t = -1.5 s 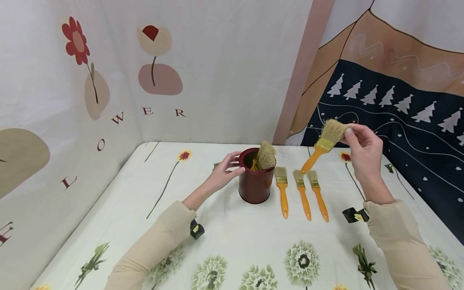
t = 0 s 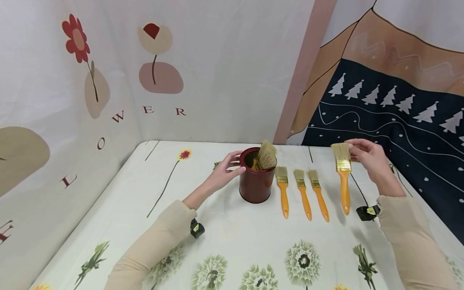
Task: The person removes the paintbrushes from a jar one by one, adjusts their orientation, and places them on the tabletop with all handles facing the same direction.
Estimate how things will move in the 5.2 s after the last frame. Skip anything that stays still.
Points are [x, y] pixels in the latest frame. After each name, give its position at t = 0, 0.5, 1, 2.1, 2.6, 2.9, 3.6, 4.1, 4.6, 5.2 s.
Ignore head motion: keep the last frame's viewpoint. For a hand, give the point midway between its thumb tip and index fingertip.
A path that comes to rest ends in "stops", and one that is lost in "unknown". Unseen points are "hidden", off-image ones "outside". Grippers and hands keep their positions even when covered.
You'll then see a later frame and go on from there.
orange-handled paintbrush: [344, 176] [342, 184] [340, 187] [334, 189] [337, 192] stops
right hand: [342, 144] [338, 154] [335, 161] [329, 170] [333, 168] [327, 159] [304, 165] [294, 168] [285, 167] [275, 165]

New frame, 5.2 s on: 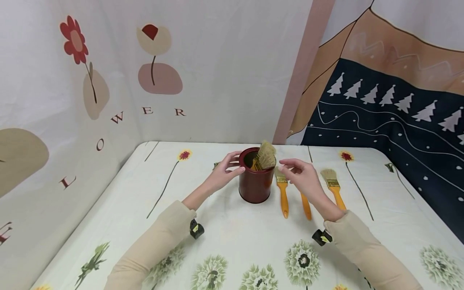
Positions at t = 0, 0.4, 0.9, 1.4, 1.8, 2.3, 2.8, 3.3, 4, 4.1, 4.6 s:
wide orange-handled paintbrush: [263, 160] [263, 160] [263, 160] [263, 160] [264, 159] [269, 156] [277, 151] [289, 145] [315, 137] [317, 137] [328, 144]
right hand: [274, 165] [268, 163] [268, 162] [268, 159] [270, 156] [279, 150] [290, 141] [310, 131] [340, 123] [343, 123] [346, 126]

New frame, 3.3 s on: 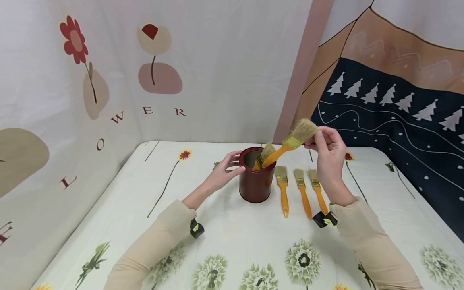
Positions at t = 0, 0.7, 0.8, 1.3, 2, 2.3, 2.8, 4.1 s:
wide orange-handled paintbrush: [289, 144] [315, 136] [318, 136] [328, 143] [340, 156] [344, 158] [353, 168] [356, 186]
right hand: [310, 130] [340, 122] [343, 122] [347, 126] [352, 131] [353, 134] [355, 142] [351, 167]

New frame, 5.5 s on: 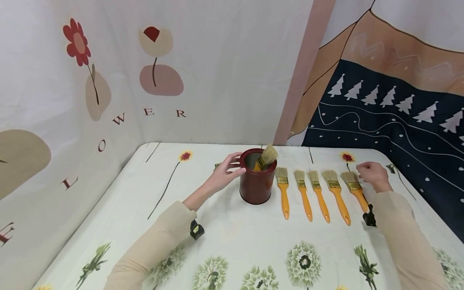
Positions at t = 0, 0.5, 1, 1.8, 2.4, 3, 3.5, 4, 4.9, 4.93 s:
wide orange-handled paintbrush: [265, 160] [265, 160] [265, 160] [265, 160] [265, 160] [265, 159] [264, 159] [265, 159] [277, 145] [278, 143]

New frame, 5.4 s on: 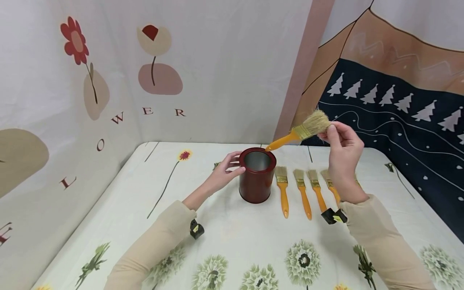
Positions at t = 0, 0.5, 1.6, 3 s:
wide orange-handled paintbrush: [298, 134] [323, 130] [363, 146] hidden
right hand: [323, 124] [349, 121] [385, 128] unknown

